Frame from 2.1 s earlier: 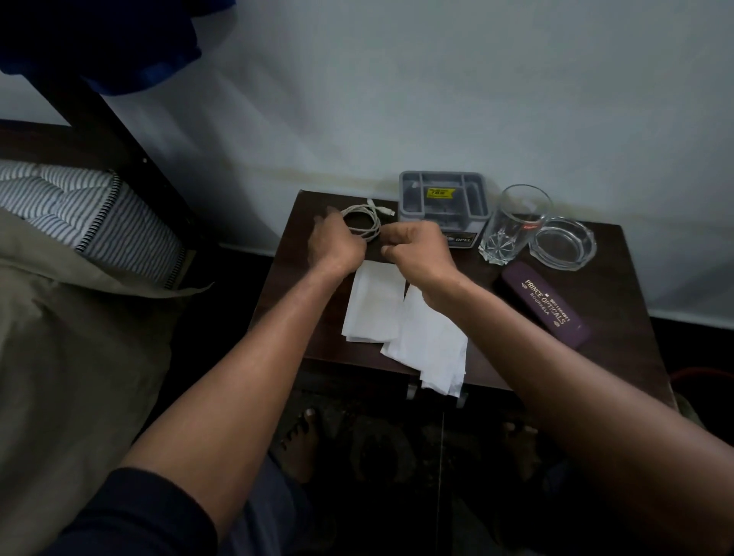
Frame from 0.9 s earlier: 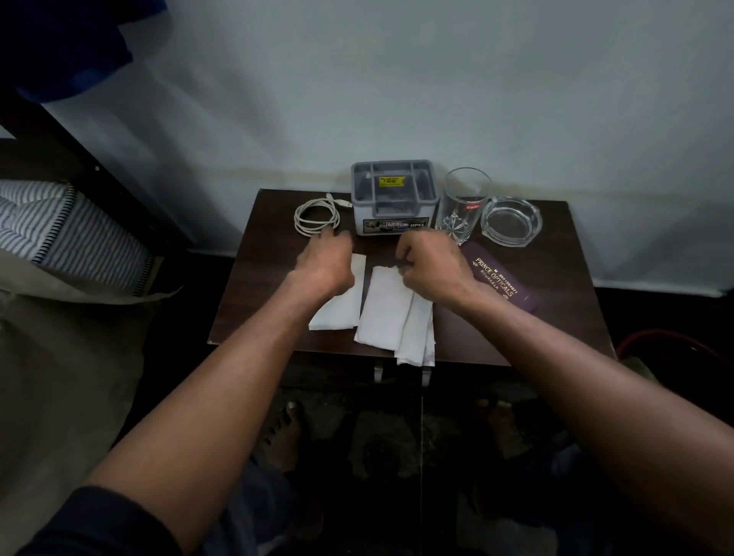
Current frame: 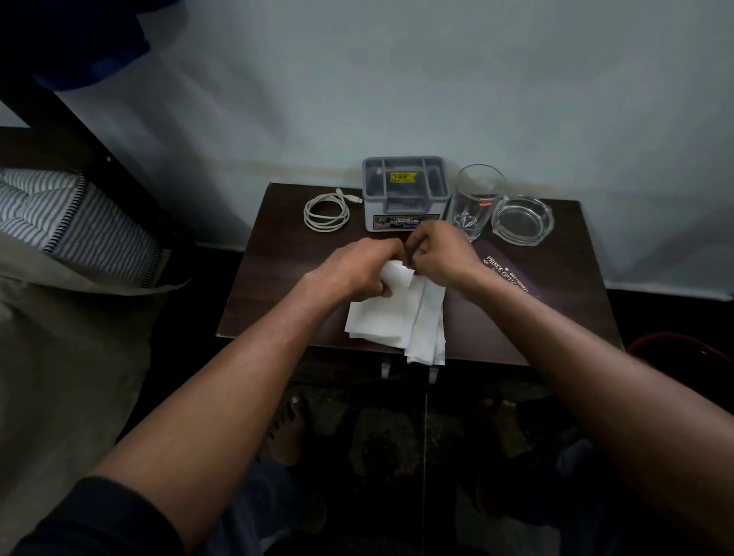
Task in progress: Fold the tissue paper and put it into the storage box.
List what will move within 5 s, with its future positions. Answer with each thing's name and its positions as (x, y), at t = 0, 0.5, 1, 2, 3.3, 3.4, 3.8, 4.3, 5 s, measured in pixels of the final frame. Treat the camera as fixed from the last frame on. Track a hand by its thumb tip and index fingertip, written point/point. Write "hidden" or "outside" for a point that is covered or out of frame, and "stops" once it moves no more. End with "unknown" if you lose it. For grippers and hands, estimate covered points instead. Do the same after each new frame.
white tissue papers: (390, 307) (394, 300) (395, 280) (395, 292) (385, 189) (374, 166) (357, 138) (378, 149) (377, 167)
left hand: (385, 294)/(399, 262) (397, 283)/(402, 252) (404, 272)/(397, 250) (397, 271)/(396, 261) (381, 206)/(371, 197) (370, 184)/(356, 177) (360, 160)/(355, 156) (368, 196)/(377, 185) (359, 183)/(370, 153)
right hand: (423, 264)/(408, 257) (426, 261)/(410, 249) (401, 242)/(401, 227) (414, 267)/(409, 258) (391, 209)/(396, 189) (391, 202)/(411, 175) (395, 192)/(374, 161) (397, 202)/(384, 189) (399, 182)/(385, 147)

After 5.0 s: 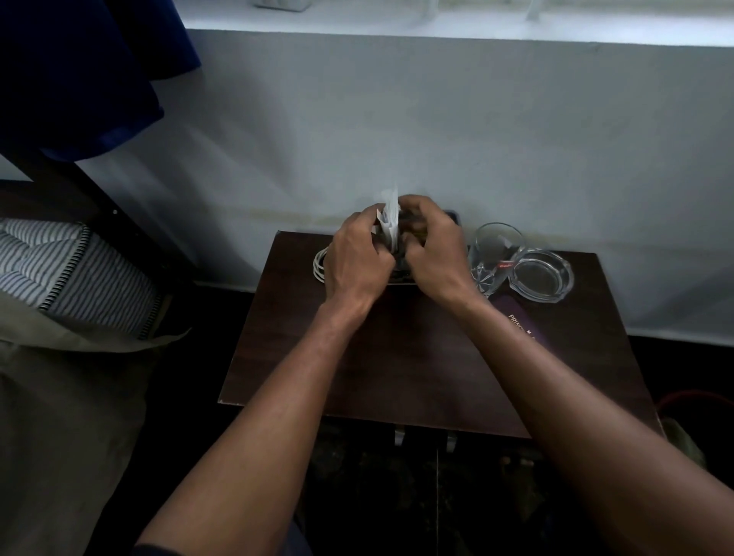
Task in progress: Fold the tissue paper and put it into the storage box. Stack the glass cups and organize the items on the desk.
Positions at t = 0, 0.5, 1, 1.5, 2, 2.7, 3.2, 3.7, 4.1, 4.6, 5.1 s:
clear drinking glass: (494, 259) (494, 259) (494, 259) (501, 261) (508, 252) (576, 246) (564, 254) stops
maroon eyeglass case: (522, 322) (522, 322) (522, 322) (522, 322) (522, 322) (522, 322) (522, 322) (522, 347) (492, 285) (485, 272) (494, 276)
left hand: (374, 242)/(385, 212) (359, 224)/(359, 190) (399, 220)/(412, 211) (489, 281)/(481, 245) (500, 259)/(495, 223) (518, 252)/(526, 246) (529, 260)/(536, 254) (508, 274)/(526, 270) (489, 264)/(507, 252) (459, 269)/(472, 258) (470, 284)/(482, 279)
right hand: (415, 242)/(400, 205) (412, 249)/(389, 218) (424, 258)/(409, 239) (502, 285)/(547, 245) (500, 268)/(512, 239) (548, 251)/(589, 232) (535, 271)/(591, 243) (502, 337)/(520, 310) (484, 280)/(500, 264) (472, 298)/(491, 272) (489, 315)/(501, 270)

